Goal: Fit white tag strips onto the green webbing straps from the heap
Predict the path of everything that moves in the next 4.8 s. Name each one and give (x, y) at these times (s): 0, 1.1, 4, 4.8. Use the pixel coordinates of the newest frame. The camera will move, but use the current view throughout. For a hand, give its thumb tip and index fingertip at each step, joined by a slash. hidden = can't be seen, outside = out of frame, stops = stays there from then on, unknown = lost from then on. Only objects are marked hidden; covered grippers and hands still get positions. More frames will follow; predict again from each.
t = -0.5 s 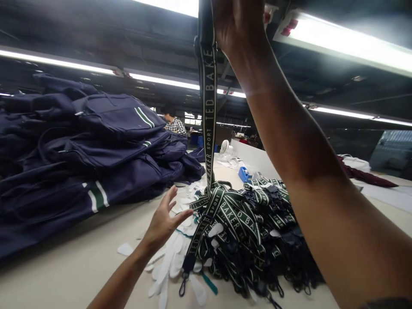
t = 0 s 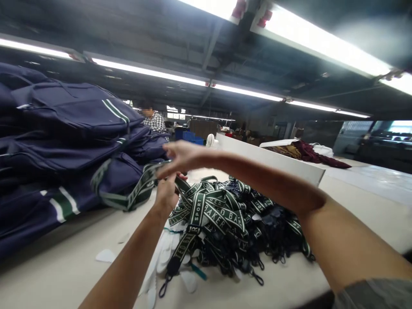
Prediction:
green lettered webbing strap: (138, 189) (129, 204) outside (114, 297)
green lettered webbing strap: (192, 227) (237, 159) hidden hidden
left hand: (178, 168)/(180, 174) (119, 177)/(121, 176) outside (58, 240)/(75, 234)

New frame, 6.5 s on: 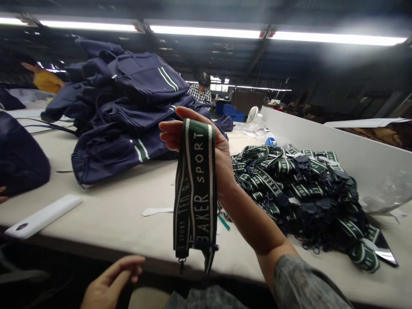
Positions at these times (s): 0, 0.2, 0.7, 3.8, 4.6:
green lettered webbing strap: (196, 185) (168, 181) (161, 181) (144, 243) (150, 233)
right hand: (185, 129)/(177, 111) (154, 124)/(139, 103) (157, 130)/(156, 129) (154, 213)/(153, 217) (159, 217)/(156, 219)

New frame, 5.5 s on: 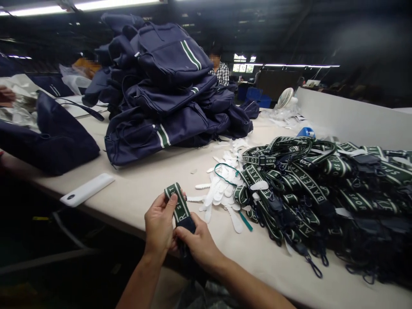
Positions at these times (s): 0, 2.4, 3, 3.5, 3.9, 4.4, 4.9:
green lettered webbing strap: (180, 212) (159, 218) (166, 219) (172, 203) (175, 213) (167, 215) (190, 218)
white serrated tag strip: hidden (228, 163) (223, 178) (207, 210) (191, 217) (197, 232) (172, 209)
left hand: (174, 195)/(172, 190) (161, 230)/(167, 223) (170, 228)/(172, 228) (180, 210)/(178, 209) (187, 214)/(181, 212) (177, 210)/(174, 206) (186, 229)/(188, 230)
right hand: (175, 228)/(180, 225) (237, 156)/(237, 155) (222, 159)/(224, 156) (196, 196)/(200, 196) (189, 211)/(193, 209) (189, 224)/(182, 221) (186, 220)/(190, 231)

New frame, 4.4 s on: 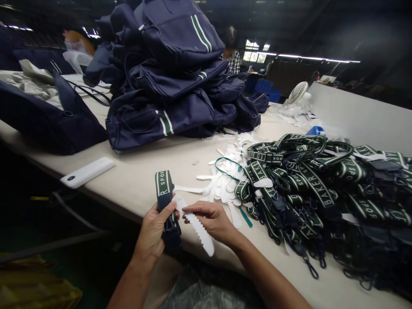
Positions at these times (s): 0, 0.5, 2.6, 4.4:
green lettered webbing strap: (167, 206) (191, 211) (193, 212) (192, 215)
white serrated tag strip: (196, 226) (172, 200) (176, 215) (180, 218)
left hand: (177, 202)/(174, 196) (186, 222)/(188, 223) (190, 228)/(195, 224) unknown
right hand: (189, 218)/(182, 213) (186, 213)/(189, 224) (185, 224)/(189, 231) (185, 219)/(187, 223)

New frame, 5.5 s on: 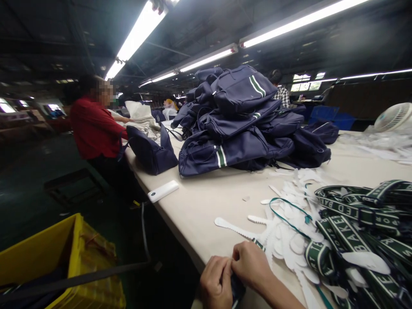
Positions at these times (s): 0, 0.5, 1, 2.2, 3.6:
green lettered webbing strap: (239, 279) (243, 279) (243, 277) (253, 284) (255, 294)
white serrated tag strip: hidden hidden (237, 269) hidden (254, 272)
left hand: (229, 263)/(238, 267) (233, 260)/(239, 265) (235, 261)/(237, 265) (241, 265)/(248, 274) (248, 275)/(254, 273)
right hand: (238, 260)/(234, 265) (243, 260)/(240, 267) (242, 264)/(241, 269) (251, 267)/(247, 272) (255, 272)/(253, 273)

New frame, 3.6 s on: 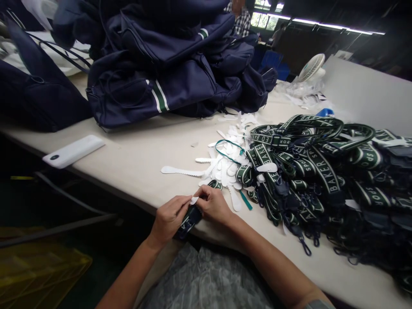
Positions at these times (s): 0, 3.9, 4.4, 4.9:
green lettered webbing strap: hidden outside hidden (173, 211)

